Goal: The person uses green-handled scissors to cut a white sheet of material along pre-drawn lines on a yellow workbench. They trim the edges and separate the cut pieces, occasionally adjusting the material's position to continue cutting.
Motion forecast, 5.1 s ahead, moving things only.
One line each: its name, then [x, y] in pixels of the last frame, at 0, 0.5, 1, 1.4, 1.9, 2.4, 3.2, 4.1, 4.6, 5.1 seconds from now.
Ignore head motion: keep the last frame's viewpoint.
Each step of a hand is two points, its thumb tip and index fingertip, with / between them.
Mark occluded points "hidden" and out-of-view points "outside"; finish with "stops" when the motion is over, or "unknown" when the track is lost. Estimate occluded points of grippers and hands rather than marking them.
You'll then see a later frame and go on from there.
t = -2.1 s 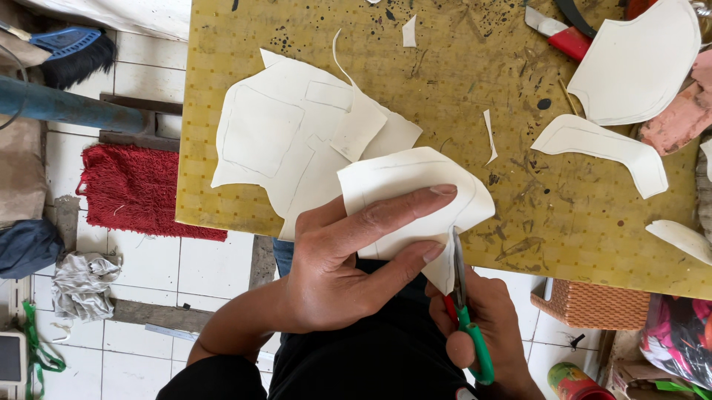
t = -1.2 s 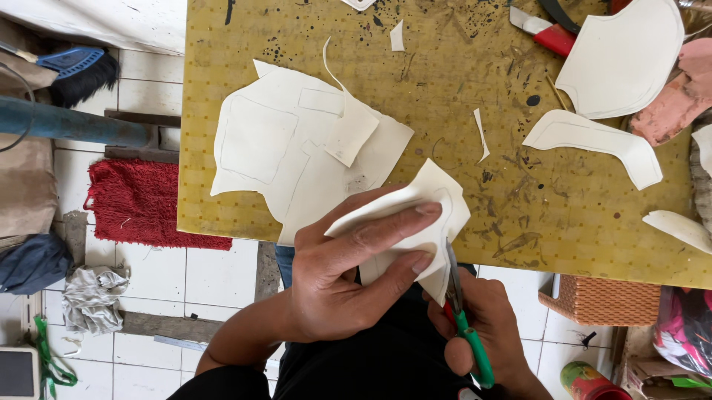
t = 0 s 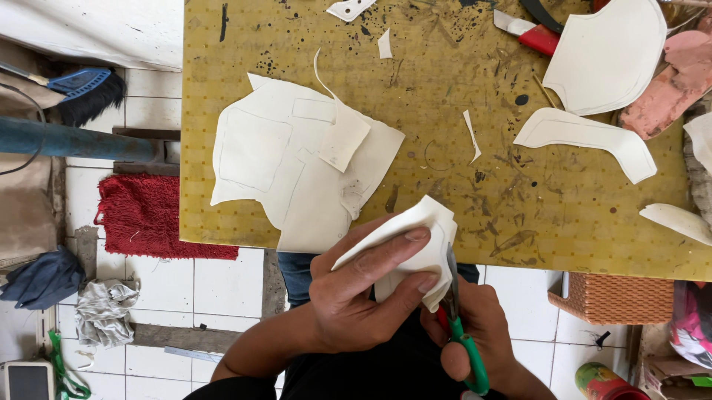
smaller white pattern piece: [406, 244] [411, 245] [409, 247] [396, 250] [388, 252] [365, 236] [360, 244] [355, 247] [356, 255] [365, 260]
left hand: [436, 277]/[420, 243] [435, 275]/[421, 243] [429, 277]/[421, 247] [411, 279]/[418, 255] [394, 286]/[420, 264] [360, 272]/[381, 267] [340, 278]/[385, 274] [349, 285]/[388, 276] [357, 293]/[394, 287] [363, 297]/[401, 292]
right hand: [460, 366]/[446, 334] [455, 361]/[435, 336] [455, 361]/[431, 323] [455, 360]/[432, 326] [456, 359]/[444, 336] [460, 360]/[417, 310] [463, 370]/[420, 322] stops

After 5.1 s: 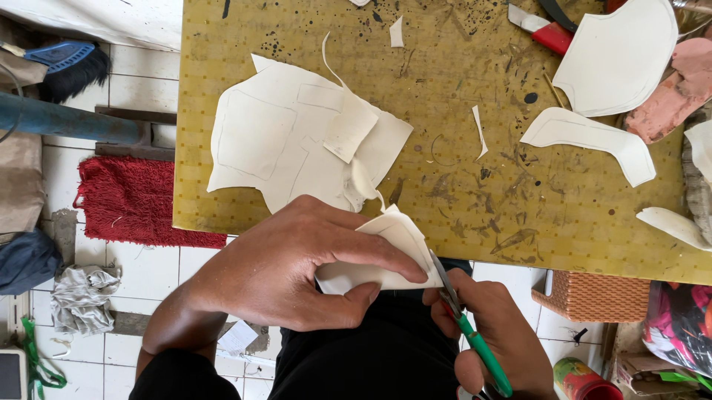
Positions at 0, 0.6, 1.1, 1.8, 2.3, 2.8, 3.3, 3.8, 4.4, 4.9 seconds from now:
green-handled scissors: [457, 310] [464, 298] [461, 315] [484, 281] [597, 204] [521, 178] [491, 229] [482, 232] [462, 238] [457, 234]
smaller white pattern piece: [384, 253] [392, 262] [384, 260] [395, 297] [453, 227] [390, 149] [336, 40] [318, 50] [292, 58] [291, 60]
thin curved white offcut: [364, 181] [387, 213] hidden hidden hidden hidden [439, 108] stops
left hand: [380, 291]/[422, 287] [385, 306]/[433, 305] [375, 297]/[423, 299] [372, 331]/[416, 334] [411, 373]/[392, 207] [408, 191]/[397, 122] [395, 142]/[350, 3] [392, 169]/[346, 15] [367, 154]/[299, 8] [380, 175]/outside
right hand: [483, 376]/[430, 316] [480, 356]/[441, 311] [490, 363]/[423, 331] [472, 348]/[445, 283] [491, 256]/[547, 209] [441, 243]/[473, 182] [542, 349]/[444, 256] [522, 347]/[443, 255] [486, 338]/[435, 262] [464, 319]/[433, 254]

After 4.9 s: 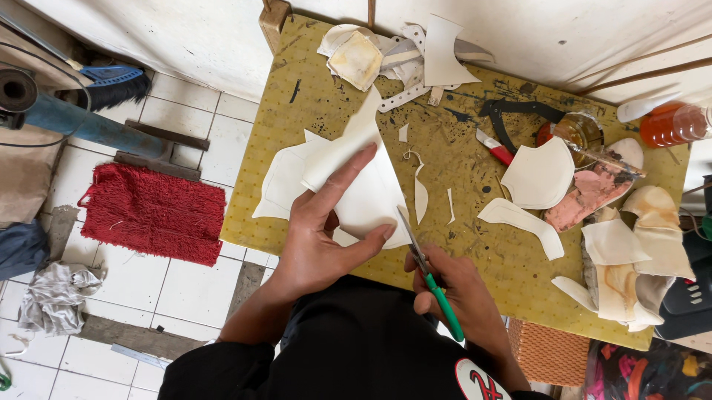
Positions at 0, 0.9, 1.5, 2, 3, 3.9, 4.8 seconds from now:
green-handled scissors: [424, 268] [423, 266] [432, 268] [435, 272] [449, 281] [447, 250] [497, 207]
smaller white pattern piece: [362, 178] [363, 187] [365, 181] [368, 184] [374, 205] [399, 224] [548, 175]
left hand: [391, 232]/[373, 156] [398, 236]/[384, 172] [404, 250]/[391, 179] [409, 243]/[398, 193] [420, 246]/[406, 213] [393, 250]/[397, 210] [333, 205]/[327, 175]
right hand: [422, 306]/[409, 280] [425, 305]/[406, 274] [431, 306]/[419, 285] [437, 309]/[416, 279] [445, 305]/[416, 272] [427, 285]/[429, 237] [472, 207]/[496, 193]

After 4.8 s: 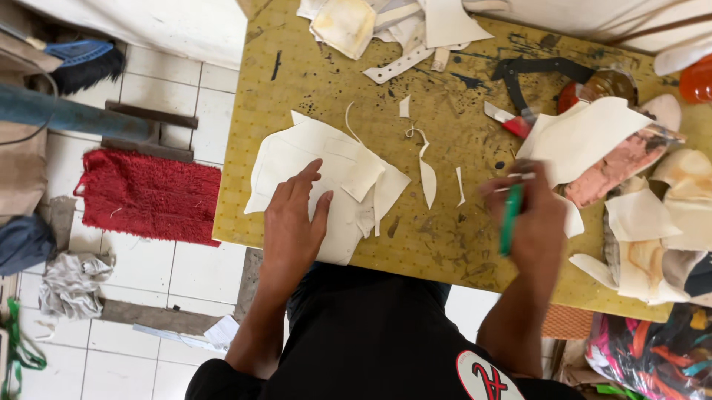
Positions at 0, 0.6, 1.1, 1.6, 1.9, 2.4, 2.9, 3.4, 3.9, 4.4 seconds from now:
green-handled scissors: [516, 191] [418, 176] [423, 150] [406, 235] [404, 231] [392, 228] [392, 228] [382, 254] [441, 275] [442, 283]
large white sheet with drawn outlines: [317, 172] [310, 177] [335, 170] [323, 131] [322, 139] [320, 145] [319, 151] [339, 169] [353, 180] [340, 175]
left hand: [331, 200]/[321, 167] [355, 218]/[362, 183] [308, 164]/[286, 139] [373, 231]/[366, 199] [369, 229]/[363, 208] [362, 221]/[363, 217] [368, 227]/[359, 217] [298, 220]/[353, 206] [393, 239]/[373, 216] [392, 248]/[365, 206]
right hand: [488, 193]/[515, 175] [397, 191]/[419, 174] [407, 160]/[422, 150] [399, 253]/[397, 252] [393, 244]/[399, 263] [387, 234]/[380, 255] [392, 239]/[380, 257] [408, 287]/[365, 280] [471, 335]/[425, 311] [474, 349]/[412, 296]

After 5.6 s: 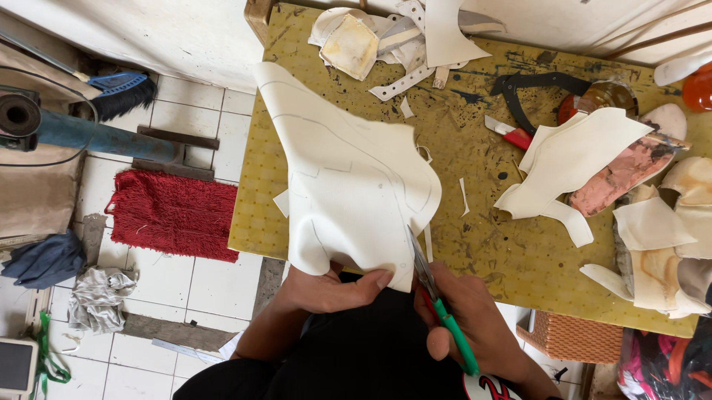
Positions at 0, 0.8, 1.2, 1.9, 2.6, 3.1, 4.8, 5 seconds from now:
green-handled scissors: [432, 291] [429, 292] [433, 290] [441, 294] [445, 297] [448, 298] [459, 299] [460, 298]
large white sheet with drawn outlines: [347, 183] [346, 184] [355, 191] [365, 203] [373, 208] [379, 214] [379, 219] [372, 209]
left hand: [389, 276]/[380, 250] [382, 277]/[389, 252] [376, 266]/[397, 272] [400, 303]/[401, 273] [402, 307]/[389, 291] [396, 312]/[387, 294] [357, 323]/[342, 302] [375, 265]/[374, 220]
right hand: [442, 347]/[431, 323] [438, 351]/[429, 323] [438, 350]/[431, 322] [454, 354]/[423, 316] [458, 348]/[434, 322] [467, 352]/[443, 335] [481, 360]/[429, 312] [484, 358]/[439, 320]

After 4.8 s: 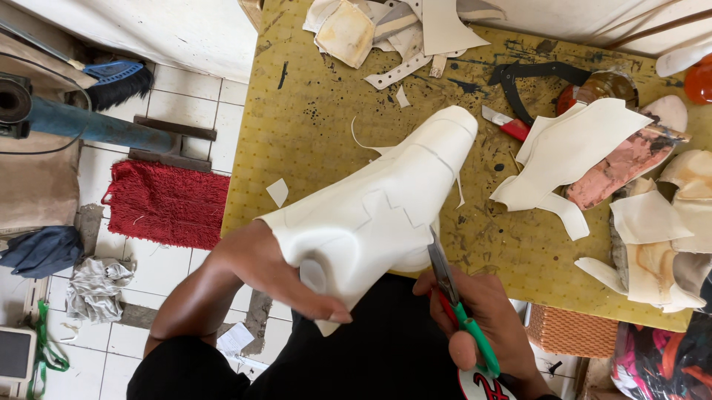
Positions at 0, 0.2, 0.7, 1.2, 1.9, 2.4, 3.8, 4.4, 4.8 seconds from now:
green-handled scissors: [449, 292] [450, 291] [445, 288] [444, 289] [404, 291] [402, 292] [482, 283] [494, 275] [509, 265]
large white sheet with drawn outlines: [373, 211] [365, 201] [374, 189] [372, 201] [305, 209] [308, 204] [445, 207] stops
left hand: [345, 315]/[331, 294] [364, 257]/[365, 211] [368, 264]/[370, 231] [368, 277]/[381, 222] [298, 257]/[312, 211] [301, 241]/[313, 203] [610, 131]/[638, 105] [620, 128]/[623, 113] [666, 119]/[639, 119]
right hand: [468, 353]/[420, 306] [471, 351]/[430, 313] [461, 343]/[417, 300] [461, 342]/[415, 294] [413, 340]/[389, 305] [413, 338]/[384, 309] [483, 308]/[458, 300] [503, 294]/[464, 288] [537, 295]/[477, 284]

